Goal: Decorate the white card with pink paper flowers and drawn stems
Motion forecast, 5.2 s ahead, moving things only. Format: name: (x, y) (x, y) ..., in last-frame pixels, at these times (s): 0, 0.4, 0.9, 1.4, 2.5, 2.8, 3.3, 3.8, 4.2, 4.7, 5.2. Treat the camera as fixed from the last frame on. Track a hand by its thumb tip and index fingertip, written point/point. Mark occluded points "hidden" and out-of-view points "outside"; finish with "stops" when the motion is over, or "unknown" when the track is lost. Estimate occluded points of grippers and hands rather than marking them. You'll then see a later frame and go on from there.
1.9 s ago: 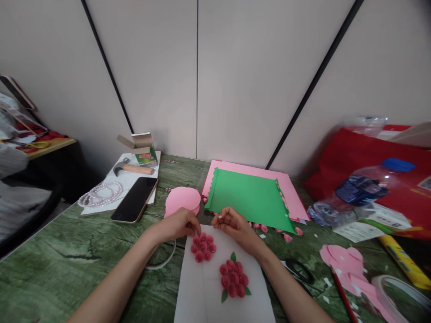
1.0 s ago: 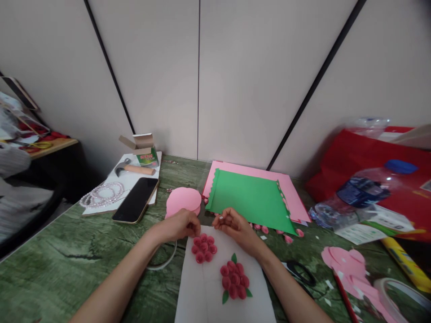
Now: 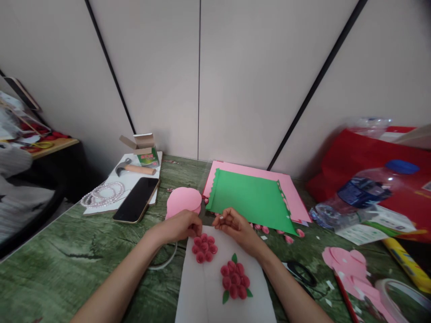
left hand: (191, 236)/(200, 241) (190, 236)/(199, 240) (192, 236)/(199, 239) (192, 236)/(197, 239) (158, 295)/(163, 293) (185, 273)/(191, 266) (211, 283)/(219, 244) (212, 281)/(218, 243) (214, 278)/(216, 242) (215, 276)/(217, 244) (217, 279)/(219, 245)
right hand: (220, 225)/(226, 222) (220, 226)/(225, 222) (220, 226)/(225, 222) (220, 226)/(226, 222) (218, 237)/(222, 225) (218, 233)/(223, 224) (222, 224)/(226, 216) stops

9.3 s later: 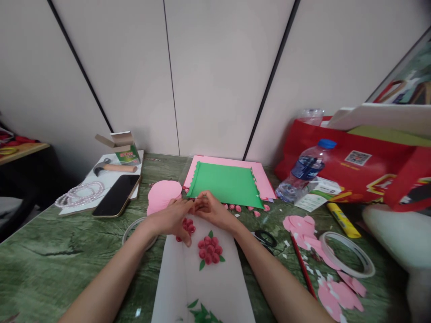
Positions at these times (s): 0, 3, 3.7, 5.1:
left hand: (192, 245)/(193, 219) (188, 243)/(193, 220) (191, 244)/(191, 226) (184, 250)/(193, 220)
right hand: (196, 215)/(199, 201) (199, 219)/(186, 202) (197, 221)/(185, 202) (209, 209)/(213, 199)

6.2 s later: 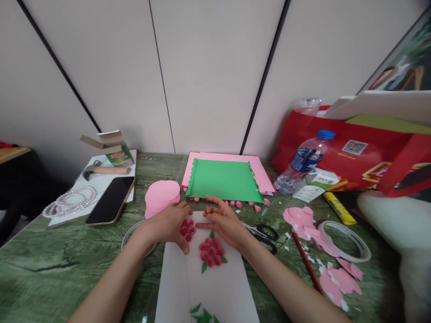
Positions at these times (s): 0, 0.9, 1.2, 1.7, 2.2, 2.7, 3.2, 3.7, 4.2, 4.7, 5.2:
right hand: (206, 216)/(209, 199) (205, 217)/(208, 199) (206, 215)/(210, 198) (206, 217)/(209, 199) (206, 216)/(210, 199) (206, 217)/(209, 199) (206, 217)/(209, 199) (206, 216)/(209, 198) (205, 217)/(208, 198) (202, 222)/(204, 201) (195, 228)/(197, 200)

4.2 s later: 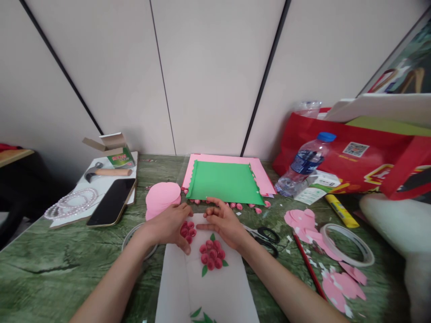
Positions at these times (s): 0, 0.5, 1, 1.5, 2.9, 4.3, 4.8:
white card with pink paper flowers: (203, 275) (203, 275) (203, 275) (203, 275) (199, 311) (205, 293) (205, 293)
left hand: (189, 252)/(192, 222) (190, 252)/(193, 222) (188, 252)/(192, 222) (187, 249)/(191, 222) (166, 234)/(171, 235) (179, 255)/(180, 255) (183, 268)/(187, 266)
right hand: (206, 219)/(209, 200) (203, 224)/(205, 203) (196, 230)/(197, 202) (198, 231)/(199, 202) (212, 251)/(214, 250) (204, 234)/(207, 241) (198, 240)/(199, 251)

